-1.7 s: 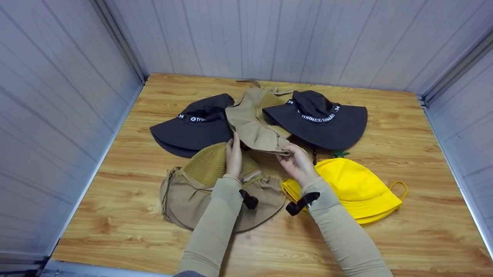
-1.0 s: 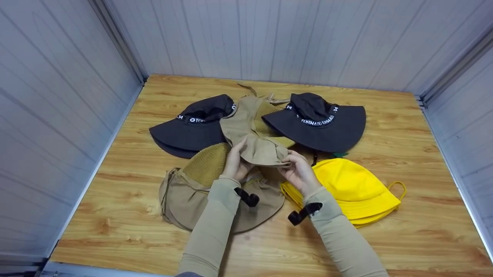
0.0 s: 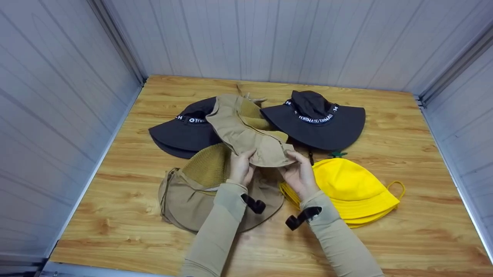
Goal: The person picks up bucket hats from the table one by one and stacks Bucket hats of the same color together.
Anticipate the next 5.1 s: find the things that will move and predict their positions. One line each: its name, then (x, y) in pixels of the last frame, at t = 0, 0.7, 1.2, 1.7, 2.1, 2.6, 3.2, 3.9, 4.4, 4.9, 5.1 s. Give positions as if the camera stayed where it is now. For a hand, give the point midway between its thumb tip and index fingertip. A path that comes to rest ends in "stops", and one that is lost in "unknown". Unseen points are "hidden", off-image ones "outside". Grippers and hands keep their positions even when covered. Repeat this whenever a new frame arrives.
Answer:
khaki bucket hat with mesh crown: (250, 132) (251, 137) (253, 140) (256, 143) (255, 143) (256, 138) (266, 144) (266, 150) (265, 157) (258, 164) (250, 161)
left hand: (250, 143) (253, 148) (232, 136) (213, 134) (225, 139) (241, 151) (232, 140) (216, 133) (214, 134) (221, 148) (210, 147)
right hand: (284, 149) (277, 147) (281, 149) (289, 151) (290, 153) (292, 146) (299, 148) (304, 148) (314, 143) (307, 145) (301, 147)

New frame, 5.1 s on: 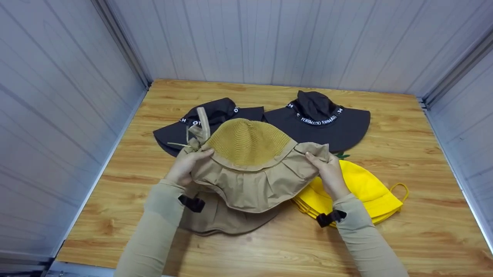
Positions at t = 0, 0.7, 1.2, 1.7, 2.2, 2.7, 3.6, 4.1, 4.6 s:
khaki bucket hat with mesh crown: (253, 163) (230, 184) (221, 190) stops
left hand: (213, 148) (187, 167) (181, 178) (177, 179) stops
right hand: (304, 149) (281, 170) (272, 180) (274, 184) (275, 184) (272, 189) (330, 147) (328, 147) (324, 141)

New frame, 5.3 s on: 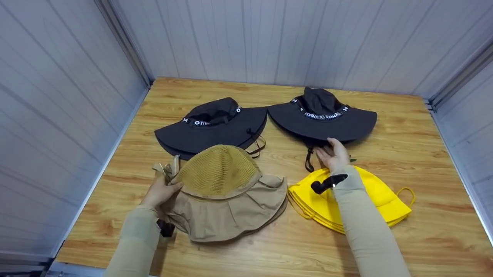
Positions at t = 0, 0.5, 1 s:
left hand: (175, 178) (184, 151) (236, 136)

